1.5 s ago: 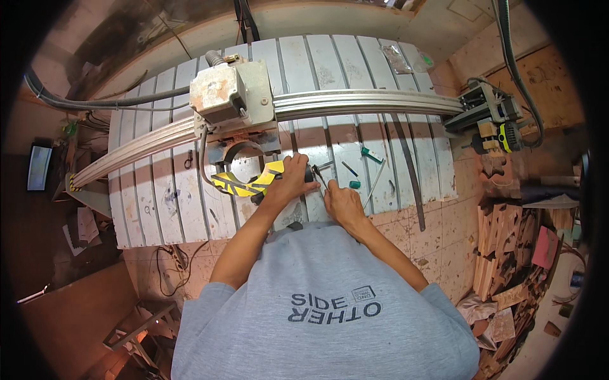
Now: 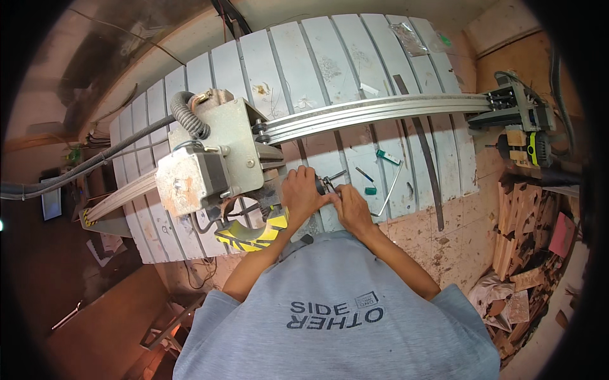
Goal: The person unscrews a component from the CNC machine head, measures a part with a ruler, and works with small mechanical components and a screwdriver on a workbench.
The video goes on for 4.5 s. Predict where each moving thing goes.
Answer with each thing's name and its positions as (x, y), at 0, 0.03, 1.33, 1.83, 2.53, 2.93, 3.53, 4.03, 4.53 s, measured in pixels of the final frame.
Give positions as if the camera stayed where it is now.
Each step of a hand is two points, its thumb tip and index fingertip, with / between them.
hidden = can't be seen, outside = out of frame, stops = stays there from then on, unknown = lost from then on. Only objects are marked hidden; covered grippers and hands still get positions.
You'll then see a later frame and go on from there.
open-ended steel wrench: (332, 191) (332, 192) (336, 190) (399, 169) (425, 173) (425, 180) stops
right hand: (335, 199)/(339, 193) (336, 202)/(340, 195) (342, 197)/(345, 192) (393, 179)/(396, 182) (423, 174)/(423, 181) (411, 174)/(417, 172) (336, 179)/(327, 169) (343, 177)/(329, 170) (344, 179)/(328, 167)

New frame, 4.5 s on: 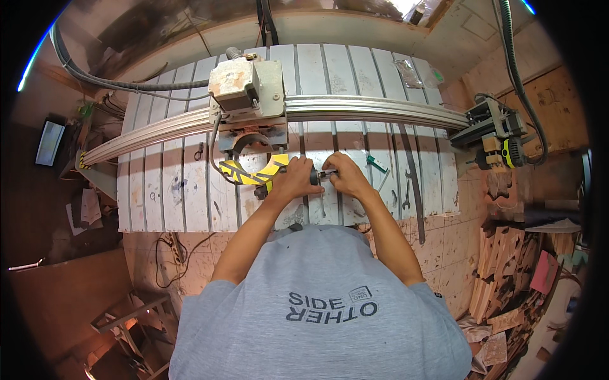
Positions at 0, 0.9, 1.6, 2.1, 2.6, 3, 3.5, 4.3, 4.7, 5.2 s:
long silver hex key: (383, 182) (383, 182) (383, 182) (383, 192) (388, 193) (343, 172) (341, 174) (401, 176) (402, 172) (411, 182)
left hand: (321, 190)/(308, 170) (322, 190)/(308, 169) (322, 190)/(308, 169) (320, 190)/(306, 170) (323, 189)/(308, 170) (323, 190)/(307, 170) (323, 189)/(308, 169) (323, 186)/(318, 164) (324, 181)/(321, 172) (330, 178)/(326, 172)
right hand: (335, 179)/(323, 166) (334, 177)/(330, 172) (337, 170)/(333, 164) (373, 190)/(385, 193) (386, 190)/(390, 189) (338, 188)/(337, 168) (339, 192)/(338, 173) (394, 187)/(398, 178) (393, 181)/(398, 177) (382, 182)/(386, 175)

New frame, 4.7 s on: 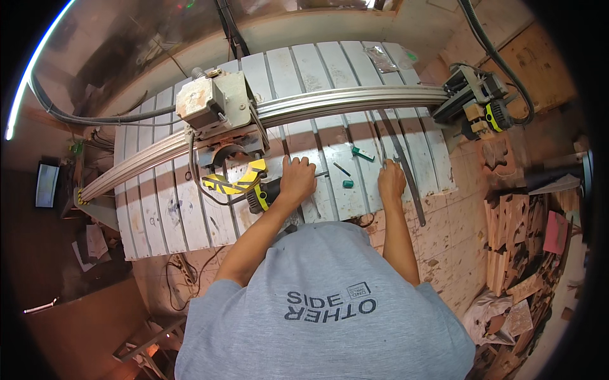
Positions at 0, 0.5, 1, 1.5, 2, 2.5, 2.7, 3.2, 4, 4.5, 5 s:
dark collet nut: (314, 176) (318, 170) (324, 172) (327, 176) (323, 175) (319, 179) (320, 178) (323, 171) (320, 170) (322, 181) (317, 179)
metal router bit: (322, 174) (326, 166) (332, 174) (335, 176) (332, 175) (334, 176) (334, 174) (333, 172) (332, 169) (335, 178) (328, 180)
left hand: (314, 180)/(310, 172) (319, 176)/(314, 171) (329, 179)/(326, 169) (322, 175)/(329, 170) (316, 173)/(324, 169) (313, 179)/(323, 174) (313, 178)/(324, 171) (329, 179)/(330, 163) (316, 171)/(323, 161) (318, 180)/(322, 175) (309, 178)/(314, 173)
right hand: (383, 169)/(387, 164) (371, 171)/(375, 164) (337, 173)/(333, 170) (339, 174)/(334, 172) (336, 174)/(333, 170) (334, 179)/(332, 172) (335, 177)/(333, 171) (338, 174)/(337, 170) (342, 169)/(340, 166) (342, 176)/(341, 173) (334, 186)/(336, 181)

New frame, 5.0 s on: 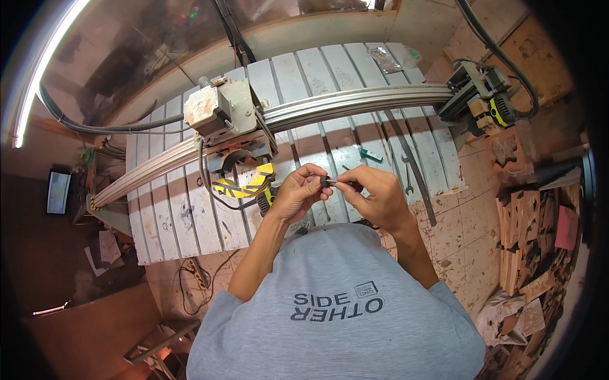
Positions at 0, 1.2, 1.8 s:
metal router bit: (335, 181) (338, 172) (365, 162)
right hand: (341, 187)/(343, 182) (336, 177)/(335, 168) (355, 170)/(351, 167)

